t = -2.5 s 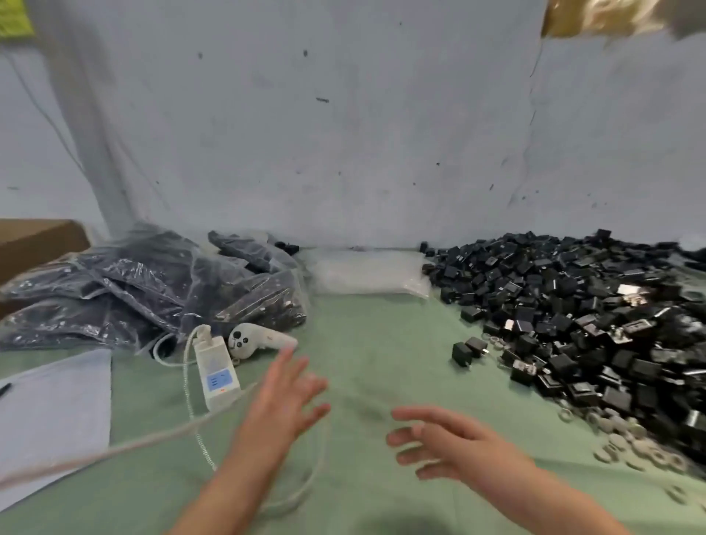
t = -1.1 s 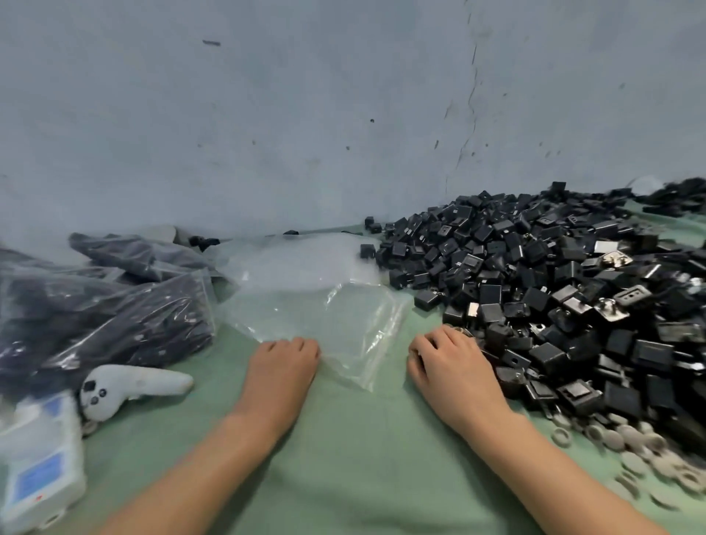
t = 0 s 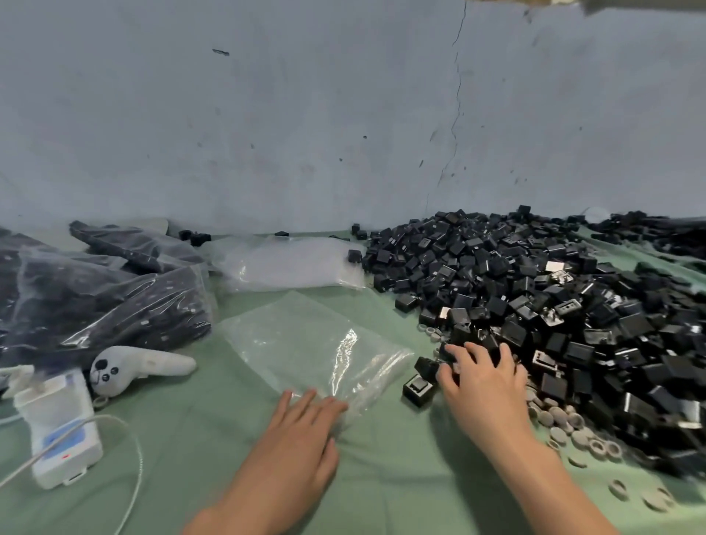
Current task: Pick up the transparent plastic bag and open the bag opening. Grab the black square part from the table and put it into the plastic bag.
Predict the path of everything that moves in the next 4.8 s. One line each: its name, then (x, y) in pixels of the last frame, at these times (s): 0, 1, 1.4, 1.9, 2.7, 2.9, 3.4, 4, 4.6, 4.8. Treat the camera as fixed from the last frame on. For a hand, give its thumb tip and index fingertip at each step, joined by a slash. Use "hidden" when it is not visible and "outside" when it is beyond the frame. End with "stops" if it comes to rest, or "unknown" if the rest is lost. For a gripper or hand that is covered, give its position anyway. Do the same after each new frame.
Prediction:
transparent zip bag: (314, 353) (318, 382) (316, 378) (356, 395) (356, 395) (356, 395) (356, 395) (296, 394) (284, 413) (252, 423)
bunch of black square chargers: (430, 375) (410, 376) (402, 390) (416, 403) (444, 400) (444, 394) (317, 362) (219, 460) (241, 473) (250, 478)
left hand: (332, 430)/(347, 390) (230, 399)/(268, 395) (234, 402)/(278, 381) (433, 463)/(411, 353) (450, 422)/(441, 369) (449, 410)/(447, 357) (331, 334)/(346, 337) (235, 418)/(277, 412) (255, 435)/(290, 435) (259, 438)/(280, 449)
right hand: (445, 364)/(449, 343) (393, 360)/(412, 334) (377, 390)/(392, 375) (446, 364)/(432, 349) (474, 390)/(440, 359) (474, 384)/(443, 353) (397, 355)/(382, 339) (304, 432)/(319, 467) (308, 430)/(322, 442) (294, 439)/(310, 435)

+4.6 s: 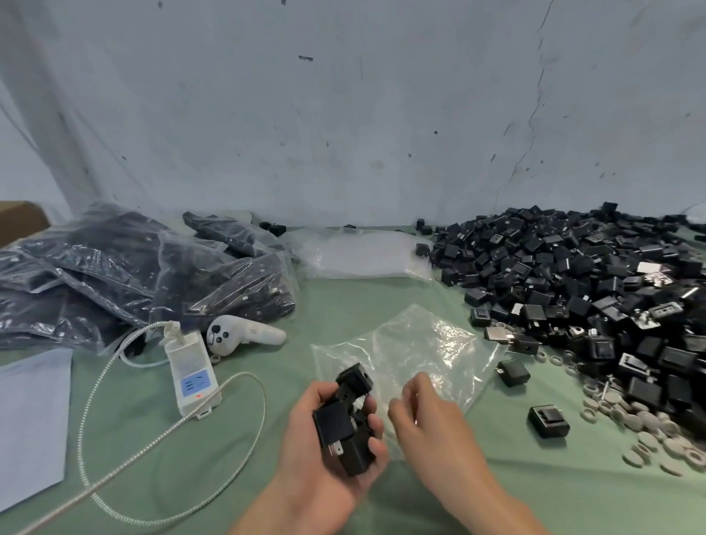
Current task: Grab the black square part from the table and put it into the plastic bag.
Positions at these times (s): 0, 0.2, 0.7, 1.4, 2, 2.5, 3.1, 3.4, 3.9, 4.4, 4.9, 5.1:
transparent zip bag: (406, 364) (393, 363) (390, 366) (392, 374) (390, 389) (391, 398) (394, 384) (394, 381) (393, 381) (394, 381) (400, 388) (407, 389)
bunch of black square chargers: (345, 421) (350, 428) (351, 424) (341, 418) (346, 404) (372, 414) (379, 427) (382, 424) (383, 420) (392, 430) (385, 426) (385, 428)
left hand: (356, 392)/(384, 396) (355, 397)/(375, 407) (355, 393)/(361, 398) (337, 385)/(357, 393) (345, 377)/(356, 369) (353, 387)/(365, 388) (391, 386)/(389, 360) (388, 383)/(384, 365) (384, 387)/(385, 374) (386, 382)/(384, 365) (388, 377)/(380, 372) (390, 372)/(387, 374)
right hand: (392, 398)/(407, 410) (384, 402)/(399, 401) (368, 412)/(382, 404) (371, 407)/(380, 404) (370, 394)/(370, 399) (418, 380)/(401, 357) (405, 381)/(391, 359) (409, 382)/(398, 364) (408, 384)/(395, 366) (410, 390)/(396, 368) (413, 388)/(404, 348) (411, 388)/(401, 354)

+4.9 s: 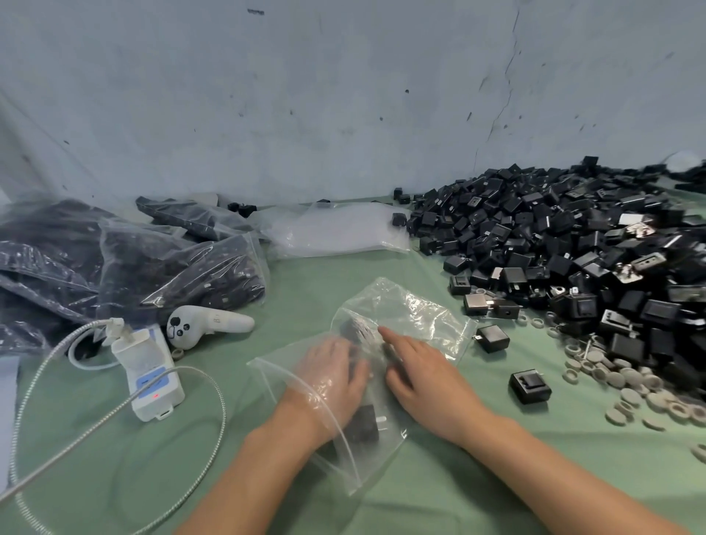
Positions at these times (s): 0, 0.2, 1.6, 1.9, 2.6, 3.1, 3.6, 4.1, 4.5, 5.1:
transparent zip bag: (362, 373) (362, 372) (349, 355) (343, 366) (384, 396) (376, 384) (376, 393) (373, 390) (382, 395) (386, 391)
bunch of black square chargers: (362, 408) (362, 410) hidden (354, 400) (370, 430) (370, 416) (372, 419) (386, 406) (396, 395) (444, 348)
black square charger: (492, 339) (492, 339) (492, 339) (492, 339) (524, 342) (531, 344) (555, 349) stops
right hand: (389, 366)/(379, 325) (387, 366)/(376, 331) (356, 318)/(343, 282) (420, 331)/(413, 326) (474, 342)/(454, 326) (465, 341)/(451, 311) (451, 336)/(435, 335) (459, 331)/(433, 320) (470, 333)/(447, 301) (483, 326)/(460, 303)

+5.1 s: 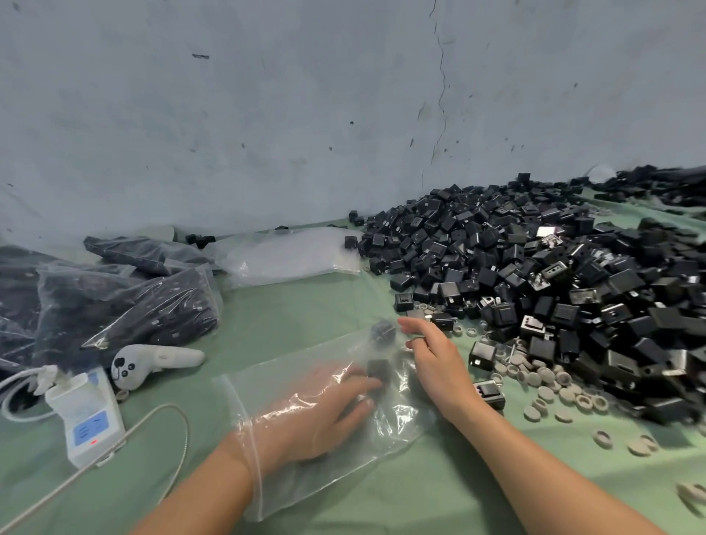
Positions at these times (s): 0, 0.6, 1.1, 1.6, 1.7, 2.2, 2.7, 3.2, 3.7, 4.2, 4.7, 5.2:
bunch of black square chargers: (378, 364) (387, 339) (362, 380) (361, 384) (369, 378) (372, 374) (385, 356) (392, 344) (393, 338) (394, 336) (397, 336) (369, 364)
left hand: (371, 397)/(385, 378) (386, 366)/(399, 357) (350, 397)/(353, 393) (345, 416)/(362, 391) (364, 405)/(365, 403) (345, 399)/(353, 382) (364, 389)/(377, 377) (371, 388)/(393, 362) (388, 382)/(416, 357) (383, 388)/(413, 356) (387, 372)/(399, 339) (333, 432)/(345, 402)
right hand: (418, 340)/(397, 320) (417, 340)/(394, 334) (413, 339)/(390, 332) (414, 340)/(391, 334) (414, 340)/(390, 335) (418, 337)/(393, 330) (425, 328)/(402, 323) (426, 332)/(402, 329) (427, 336)/(404, 328) (430, 343)/(400, 329) (423, 344)/(403, 318) (409, 342)/(396, 326)

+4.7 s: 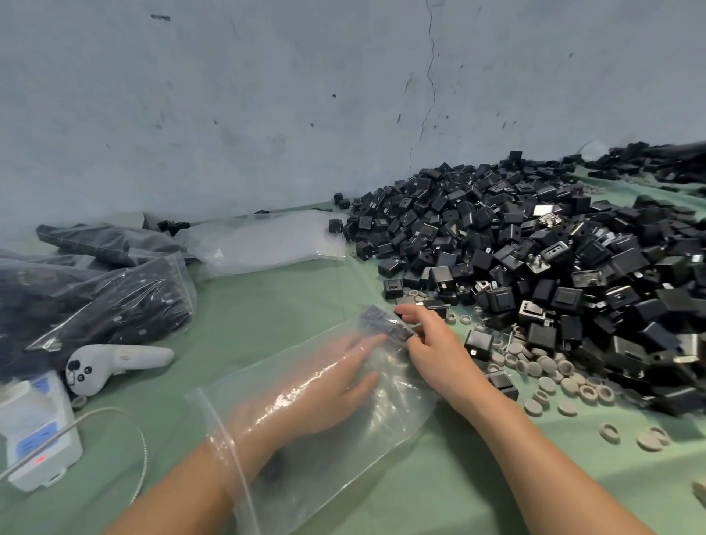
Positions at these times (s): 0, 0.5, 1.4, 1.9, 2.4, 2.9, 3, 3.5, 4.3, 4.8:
transparent zip bag: (317, 414) (315, 421) (315, 423) (317, 416) (320, 419) (323, 421) (323, 421) (311, 419) (282, 421) (289, 421)
bunch of black square chargers: (386, 328) (355, 360) (381, 351) (397, 344) (393, 340) (392, 336) (393, 335) (376, 333) (348, 342) (343, 351)
left hand: (375, 367)/(388, 330) (315, 439)/(328, 404) (365, 411)/(370, 388) (398, 382)/(406, 366) (395, 386)/(405, 391) (417, 402)/(429, 383) (421, 398)/(431, 370) (364, 393)/(380, 370) (306, 425)/(310, 388) unknown
right hand: (414, 335)/(393, 307) (399, 334)/(385, 316) (416, 346)/(405, 318) (426, 346)/(405, 324) (431, 344)/(407, 323) (427, 337)/(408, 318) (433, 343)/(411, 318) (415, 347)/(408, 316) (368, 359)/(361, 341) (223, 452)/(205, 405)

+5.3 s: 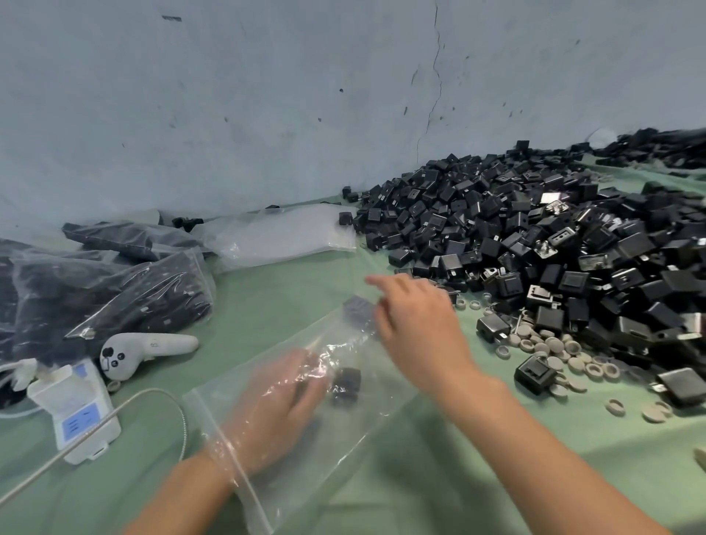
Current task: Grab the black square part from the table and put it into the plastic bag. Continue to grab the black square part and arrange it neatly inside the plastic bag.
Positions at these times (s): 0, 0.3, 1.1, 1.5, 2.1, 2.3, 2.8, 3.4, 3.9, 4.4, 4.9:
transparent zip bag: (306, 408) (313, 405) (317, 403) (317, 409) (316, 410) (315, 411) (314, 412) (317, 402) (325, 381) stops
bunch of black square chargers: (355, 342) (378, 332) (390, 329) (391, 328) (389, 329) (387, 326) (386, 326) (393, 333) (425, 360) stops
left hand: (329, 369)/(336, 376) (352, 389)/(357, 376) (391, 388)/(402, 378) (394, 392)/(425, 367) (385, 395)/(424, 365) (386, 395)/(424, 346) (400, 386)/(429, 348) (310, 396)/(335, 382) (173, 385)/(194, 369) (304, 350)/(311, 316) (466, 278)/(444, 247)
right hand: (379, 300)/(366, 276) (428, 334)/(416, 318) (445, 335)/(415, 316) (450, 342)/(415, 314) (431, 354)/(411, 316) (428, 356)/(412, 316) (436, 346)/(414, 316) (433, 351)/(428, 325) (449, 378)/(449, 335) (476, 342)/(481, 302) (477, 320)/(475, 297)

